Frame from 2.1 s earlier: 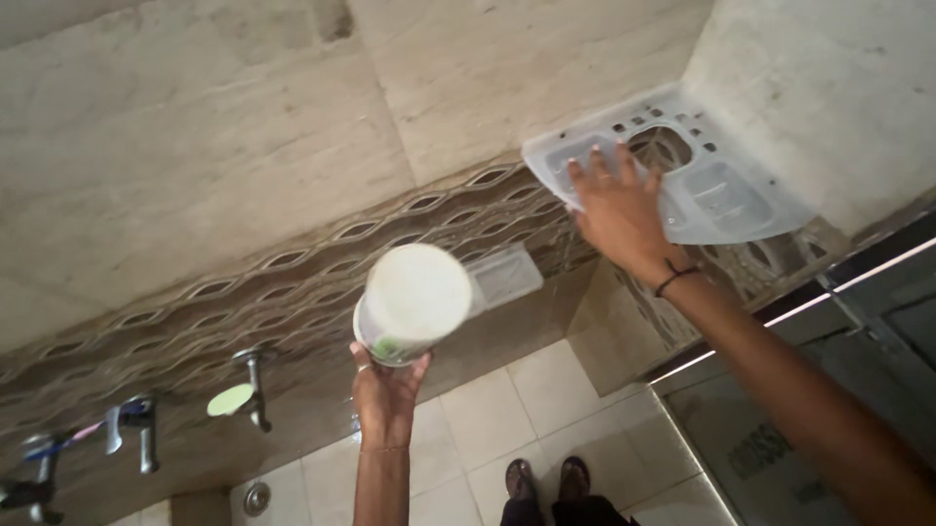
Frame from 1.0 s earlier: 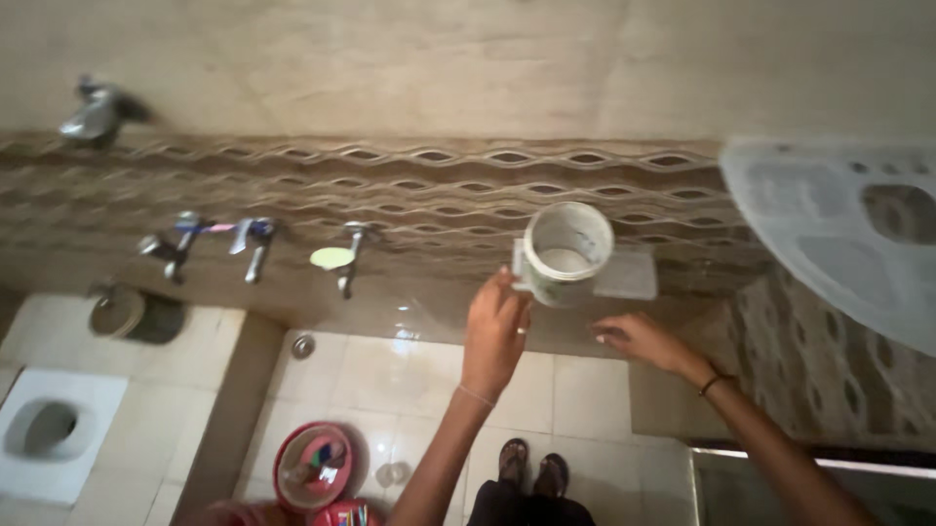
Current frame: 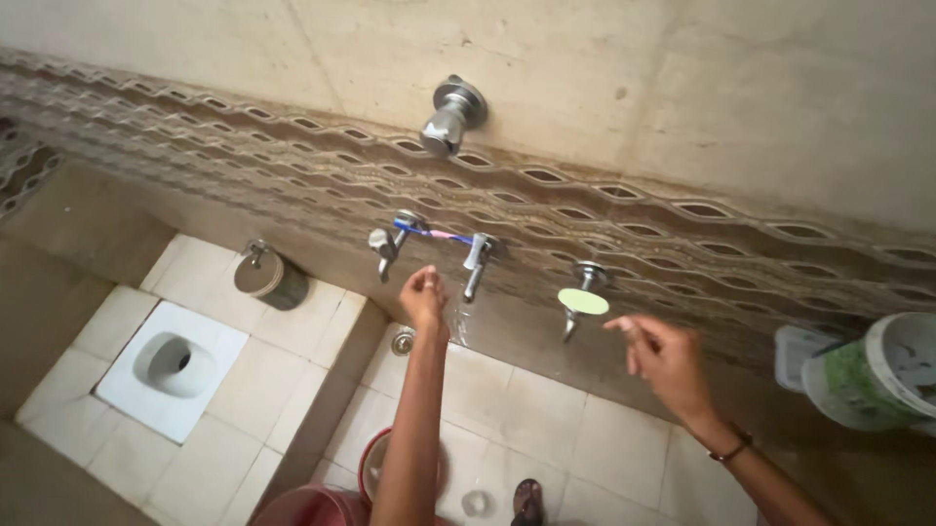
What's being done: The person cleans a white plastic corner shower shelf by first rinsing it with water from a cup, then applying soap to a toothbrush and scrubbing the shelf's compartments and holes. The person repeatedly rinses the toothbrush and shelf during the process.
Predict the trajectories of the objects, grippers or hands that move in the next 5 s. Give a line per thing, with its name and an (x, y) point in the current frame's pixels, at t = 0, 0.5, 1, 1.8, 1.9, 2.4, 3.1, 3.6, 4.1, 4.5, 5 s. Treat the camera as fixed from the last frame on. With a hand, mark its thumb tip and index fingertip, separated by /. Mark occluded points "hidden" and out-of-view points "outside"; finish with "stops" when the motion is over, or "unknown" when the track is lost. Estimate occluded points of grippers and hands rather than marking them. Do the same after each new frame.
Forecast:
blue and pink toothbrush: (440, 235) (433, 238) (422, 286) (773, 399) (818, 421) outside outside outside outside outside outside
pale green oval soap bar: (584, 301) (584, 301) (557, 294) (814, 423) (848, 441) outside outside outside outside outside outside
left hand: (432, 265)/(434, 267) (426, 226)/(428, 233) (431, 286)/(428, 288) (738, 403)/(729, 394) (774, 421)/(768, 410) outside outside outside outside outside outside
right hand: (622, 325)/(609, 325) (591, 327)/(602, 289) (549, 300)/(552, 283) (862, 389)/(815, 346) (908, 404)/(844, 357) outside outside outside outside outside outside

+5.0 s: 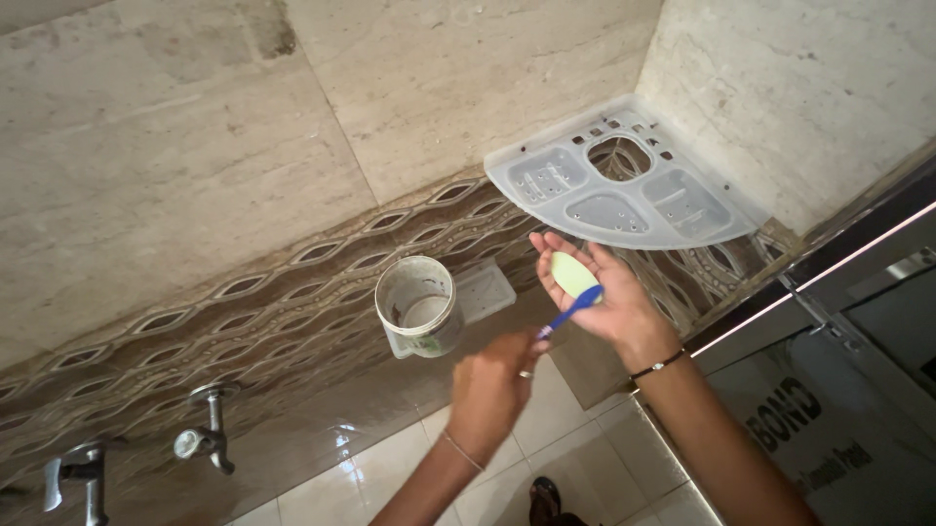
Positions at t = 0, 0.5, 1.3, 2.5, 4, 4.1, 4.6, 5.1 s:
blue and pink toothbrush: (554, 324) (551, 302) (543, 319) (569, 325) (109, 521) (112, 514) (156, 481) (341, 364)
pale green oval soap bar: (575, 276) (578, 277) (582, 280) (582, 287) (232, 421) (233, 424) (220, 416) (220, 416)
left hand: (537, 342)/(534, 333) (526, 338)/(527, 337) (536, 342)/(531, 333) (551, 349)/(543, 344) outside outside/(146, 524) (147, 511)/(183, 492) (349, 398)/(360, 376)
right hand: (590, 237)/(549, 239) (593, 236)/(553, 238) (597, 238)/(558, 239) (597, 249)/(561, 247) (214, 410)/(217, 416) (213, 416)/(220, 419) (264, 369)/(265, 354) (519, 271)/(469, 279)

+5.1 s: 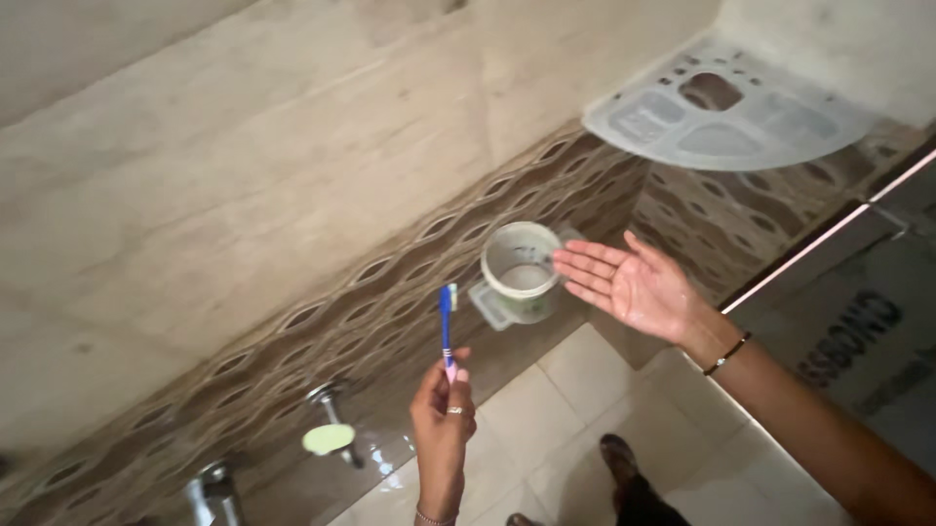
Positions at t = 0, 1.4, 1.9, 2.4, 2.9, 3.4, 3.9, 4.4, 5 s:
blue and pink toothbrush: (448, 346) (244, 476) (253, 453) (247, 453) outside outside outside outside outside
chrome lever tap handle: (200, 500) (203, 467) (208, 465) (202, 464) (204, 455) stops
left hand: (463, 377)/(466, 356) (227, 498)/(227, 464) (229, 466)/(235, 455) (221, 463)/(230, 446) outside/(262, 523) outside/(261, 511) outside/(290, 520) outside outside
right hand: (622, 230)/(569, 246) (283, 476)/(271, 486) (294, 481)/(292, 487) (292, 465)/(290, 476) (296, 468)/(271, 480) (298, 474)/(274, 484) (296, 471)/(291, 475) (279, 478)/(283, 491) (290, 461)/(295, 463)

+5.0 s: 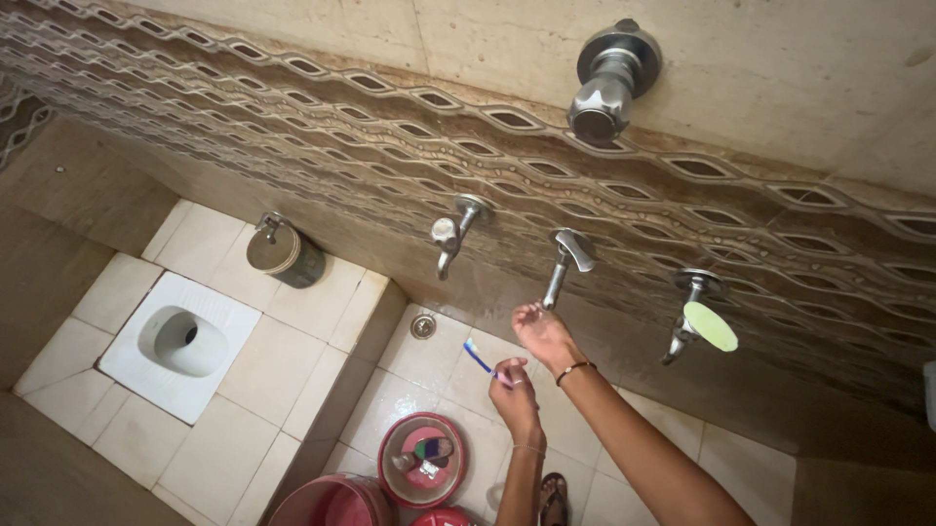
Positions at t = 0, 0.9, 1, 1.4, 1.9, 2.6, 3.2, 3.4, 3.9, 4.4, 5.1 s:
blue and pink toothbrush: (493, 371) (479, 332) (467, 313) (504, 292) (473, 365) (487, 350) (669, 369) (825, 413) outside outside outside
chrome lever tap handle: (573, 248) (569, 249) (567, 253) (567, 256) (561, 261) (557, 272) stops
left hand: (512, 359)/(525, 362) (505, 305)/(511, 305) (499, 291)/(505, 290) (534, 284)/(547, 275) (497, 355)/(508, 343) (510, 365)/(508, 352) (673, 405)/(681, 375) (818, 450)/(826, 416) outside outside outside
right hand: (536, 303)/(540, 309) (593, 253)/(579, 245) (589, 256)/(575, 255) (578, 260)/(557, 257) (563, 269)/(551, 250) (556, 301)/(548, 290) (823, 517)/(793, 424) outside outside outside outside

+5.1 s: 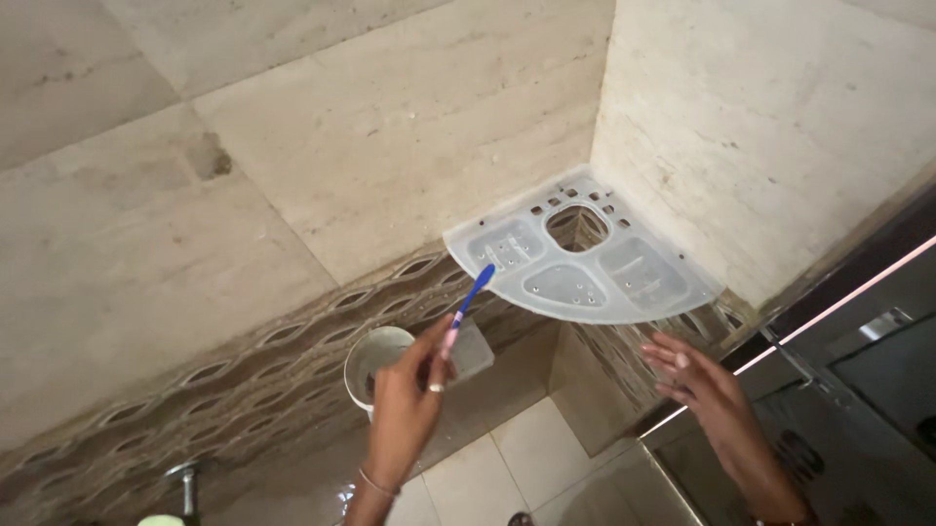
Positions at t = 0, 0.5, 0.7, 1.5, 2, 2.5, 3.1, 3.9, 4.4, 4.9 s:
blue and pink toothbrush: (461, 314) (493, 261) (486, 251) (502, 267) (488, 250) (481, 279) (503, 265) (467, 251) (503, 228) (525, 218)
left hand: (448, 351)/(448, 319) (443, 287)/(475, 251) (442, 295)/(473, 264) (456, 298)/(487, 255) (442, 306)/(476, 259) (439, 309)/(474, 270) (443, 302)/(481, 258) (422, 305)/(457, 255) (459, 277)/(490, 236) (486, 267)/(515, 217)
right hand: (680, 355)/(657, 338) (669, 318)/(645, 295) (659, 309)/(626, 281) (642, 302)/(606, 268) (645, 302)/(614, 259) (649, 305)/(623, 254) (648, 305)/(622, 257) (650, 303)/(623, 253) (657, 300)/(626, 262) (694, 298)/(667, 339)

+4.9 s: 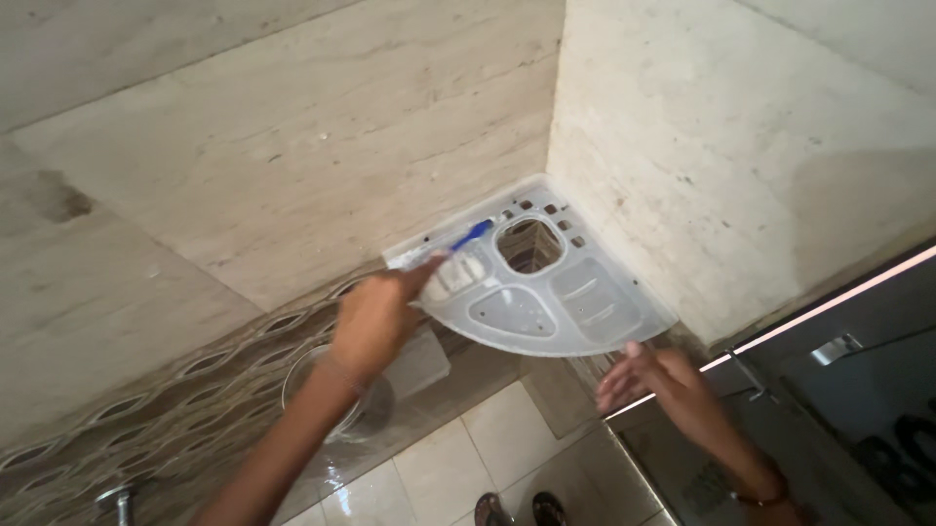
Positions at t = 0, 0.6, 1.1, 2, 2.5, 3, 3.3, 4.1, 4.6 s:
blue and pink toothbrush: (455, 247) (481, 229) (490, 224) (524, 239) (510, 217) (528, 245) (541, 233) (574, 278) (542, 234)
left hand: (410, 301)/(443, 246) (432, 291)/(461, 233) (440, 275)/(475, 229) (475, 285)/(510, 233) (477, 279)/(501, 224) (486, 286)/(516, 235) (513, 286)/(523, 233) (536, 323)/(549, 265) (518, 294)/(529, 241)
right hand: (632, 341)/(604, 377) (588, 303)/(575, 261) (591, 307)/(575, 269) (590, 308)/(574, 273) (589, 309)/(572, 274) (590, 310)/(572, 274) (593, 305)/(574, 280) (598, 306)/(576, 290) (598, 308)/(578, 294)

